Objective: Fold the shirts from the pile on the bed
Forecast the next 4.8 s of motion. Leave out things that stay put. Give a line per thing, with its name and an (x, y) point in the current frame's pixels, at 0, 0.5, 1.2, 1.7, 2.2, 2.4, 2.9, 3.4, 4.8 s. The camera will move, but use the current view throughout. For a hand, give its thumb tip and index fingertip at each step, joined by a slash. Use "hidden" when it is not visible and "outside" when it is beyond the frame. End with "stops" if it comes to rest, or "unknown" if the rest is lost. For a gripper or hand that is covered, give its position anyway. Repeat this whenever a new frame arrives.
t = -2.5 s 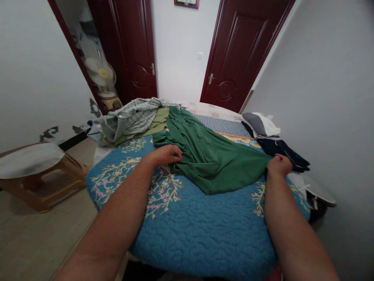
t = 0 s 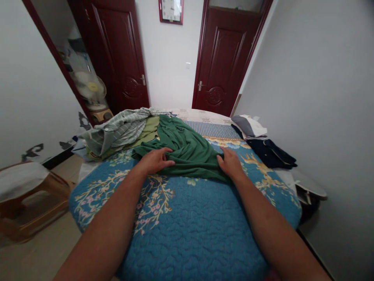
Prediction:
dark green T-shirt: (186, 151) (178, 152) (175, 151) (176, 152) (177, 156) (177, 155) (189, 156) (184, 152) (181, 151)
left hand: (173, 163)/(172, 155) (156, 146)/(156, 144) (190, 168)/(185, 173) (197, 179)/(191, 181) (197, 194)/(189, 192) (191, 186)/(188, 186) (180, 166)/(177, 165) (158, 148)/(156, 147) (165, 150)/(165, 153)
right hand: (218, 157)/(219, 149) (198, 178)/(199, 180) (190, 179)/(186, 180) (197, 159)/(192, 166) (200, 162)/(198, 156) (207, 158)/(207, 152) (248, 146)/(252, 134) (247, 152)/(247, 147) (250, 148)/(252, 146)

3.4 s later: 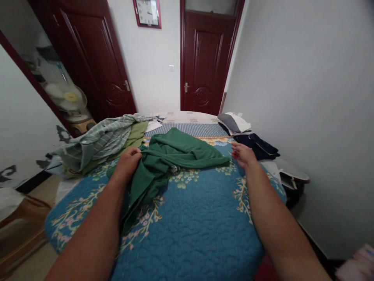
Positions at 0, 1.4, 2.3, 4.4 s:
dark green T-shirt: (171, 156) (168, 156) (173, 155) (183, 160)
left hand: (142, 156)/(141, 155) (149, 157)/(150, 160) (147, 161)/(149, 161) (138, 169)/(144, 157)
right hand: (232, 148)/(232, 144) (235, 145)/(236, 142) (242, 143)/(242, 140) (259, 142)/(261, 140)

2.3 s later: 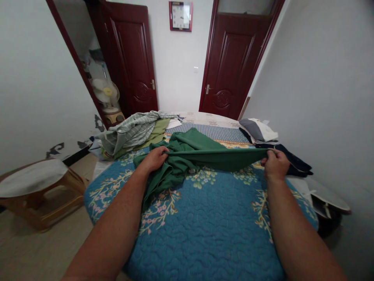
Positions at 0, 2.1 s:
dark green T-shirt: (193, 153) (203, 160)
left hand: (168, 155)/(170, 155) (161, 161)/(167, 151)
right hand: (268, 151)/(268, 149) (289, 154)/(292, 152)

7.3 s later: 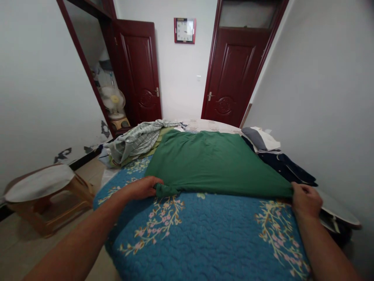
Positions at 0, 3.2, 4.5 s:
dark green T-shirt: (210, 162) (208, 173) (210, 169)
left hand: (164, 196)/(161, 197) (151, 168)/(148, 164) (170, 175)/(166, 182)
right hand: (293, 184)/(294, 186) (296, 198)/(297, 195) (266, 189)/(263, 189)

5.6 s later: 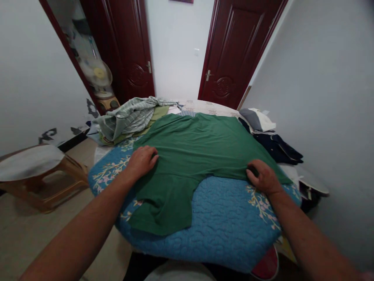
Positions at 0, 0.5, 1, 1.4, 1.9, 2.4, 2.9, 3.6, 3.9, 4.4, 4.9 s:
left hand: (160, 157)/(158, 157) (155, 175)/(156, 173) (153, 177)/(147, 181) (180, 147)/(180, 141) (168, 141)/(161, 135) (165, 135)/(156, 130) (180, 147)/(182, 140) (179, 147)/(181, 140) (177, 146)/(178, 137) (175, 142)/(172, 135) (177, 142)/(173, 135)
right hand: (248, 171)/(247, 168) (241, 177)/(239, 178) (246, 176)/(245, 180) (202, 153)/(200, 145) (220, 142)/(223, 137) (239, 141)/(245, 139) (212, 143)/(211, 136) (218, 129)/(223, 127) (226, 126)/(231, 126) (233, 123)/(236, 125) (228, 131)/(229, 131)

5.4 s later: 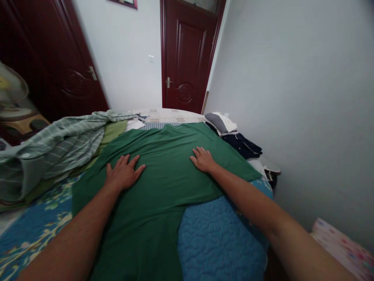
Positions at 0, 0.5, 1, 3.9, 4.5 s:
dark green T-shirt: (167, 173) (167, 173) (167, 173) (176, 150) (173, 148)
left hand: (144, 164)/(138, 156) (143, 164)/(135, 155) (137, 166)/(129, 157) (114, 138)/(115, 146) (100, 169)/(95, 167)
right hand: (191, 157)/(193, 149) (218, 150)/(222, 147) (214, 153)/(217, 148) (237, 131)/(235, 131) (224, 144)/(227, 139)

